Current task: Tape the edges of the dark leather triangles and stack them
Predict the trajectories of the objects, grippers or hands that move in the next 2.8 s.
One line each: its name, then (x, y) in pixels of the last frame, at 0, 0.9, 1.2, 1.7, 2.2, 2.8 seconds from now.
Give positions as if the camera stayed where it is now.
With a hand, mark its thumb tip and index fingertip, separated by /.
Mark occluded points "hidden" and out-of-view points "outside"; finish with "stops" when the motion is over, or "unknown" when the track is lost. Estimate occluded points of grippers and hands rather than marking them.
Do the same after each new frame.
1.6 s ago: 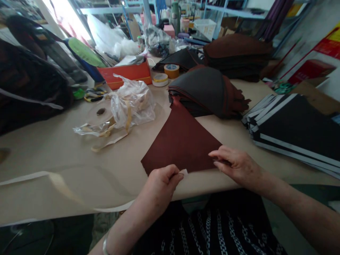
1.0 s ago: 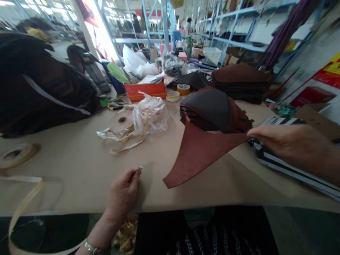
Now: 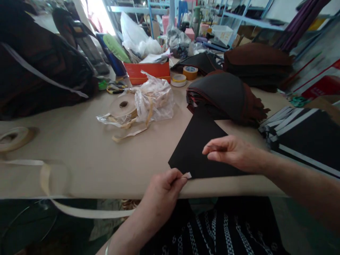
yellow-handled knife: (217, 149) (262, 161) (277, 160) (270, 161) (270, 163) (251, 159)
long strip of double-sided tape: (186, 176) (229, 175) (228, 172) (226, 171) (226, 171) (217, 172)
left hand: (184, 176)/(179, 190) (210, 182)/(201, 194) (200, 175)/(189, 185) (198, 173)/(186, 182) (199, 174)/(188, 183) (193, 173)/(183, 181)
right hand: (206, 155)/(203, 155) (254, 169)/(257, 170) (273, 167)/(273, 169) (270, 167)/(268, 171) (269, 167)/(275, 168) (253, 170)/(248, 169)

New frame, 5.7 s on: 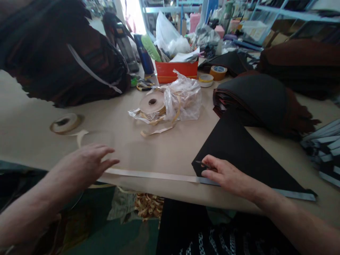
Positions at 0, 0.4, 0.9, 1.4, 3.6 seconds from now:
dark leather triangle with brown back: (242, 156) (242, 156) (242, 156) (242, 156) (258, 206)
yellow-handled knife: (206, 166) (213, 176) (212, 195) (210, 195) (329, 211)
long strip of double-sided tape: (151, 175) (195, 180) (197, 180) (196, 178) (241, 191)
right hand: (204, 175)/(205, 175) (211, 178)/(210, 185) (207, 186)/(201, 174) (206, 186)/(199, 172) (304, 212)/(291, 202)

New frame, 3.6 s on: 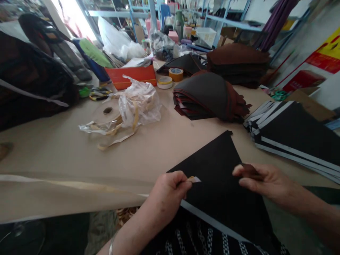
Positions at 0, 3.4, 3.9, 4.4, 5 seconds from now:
dark leather triangle with brown back: (218, 188) (213, 173) stops
yellow-handled knife: (251, 174) hidden (169, 172) (169, 162) (177, 192)
long strip of double-sided tape: (193, 180) hidden (104, 217) (119, 206) (89, 232)

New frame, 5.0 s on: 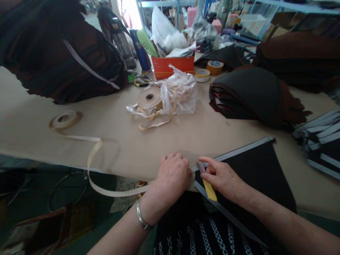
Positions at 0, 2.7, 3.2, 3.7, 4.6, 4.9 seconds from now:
dark leather triangle: (250, 86) (257, 76) (249, 79) (254, 78) (223, 142) (223, 142)
yellow-handled knife: (207, 183) (257, 104) (249, 102) (255, 99) (270, 171) (253, 164)
long strip of double-sided tape: (135, 191) hidden hidden hidden (238, 174) (241, 174)
right hand: (203, 175)/(196, 162) (257, 111)/(258, 98) (252, 103)/(248, 96) (266, 102)/(259, 104) (259, 176)/(249, 166) (244, 174)/(245, 176)

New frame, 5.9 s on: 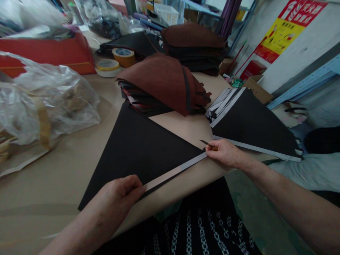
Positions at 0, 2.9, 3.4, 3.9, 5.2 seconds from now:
yellow-handled knife: (208, 145) (112, 246) (113, 243) (114, 240) (113, 238)
long strip of double-sided tape: (175, 171) outside outside (87, 236) outside
right hand: (209, 153)/(209, 156) (123, 229)/(106, 234) (105, 228)/(100, 221) (102, 238)/(94, 231) (105, 234)/(92, 228)

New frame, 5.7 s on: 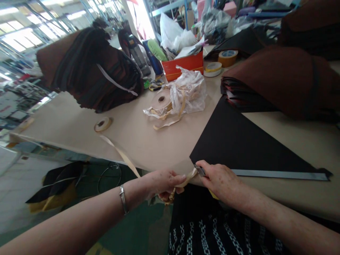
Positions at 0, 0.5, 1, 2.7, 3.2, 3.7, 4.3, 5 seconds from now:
dark leather triangle: (239, 143) (239, 143) (239, 143) (239, 143) (242, 156) (253, 165) (273, 182) (267, 180)
yellow-handled knife: (206, 179) (206, 180) (205, 180) hidden hidden hidden (328, 163) (250, 142)
long strip of double-sided tape: (187, 179) (193, 174) (196, 171) hidden (203, 159) (209, 161) (226, 162) (238, 159)
left hand: (191, 176)/(183, 193) (197, 176)/(189, 186) (202, 191)/(196, 197) unknown

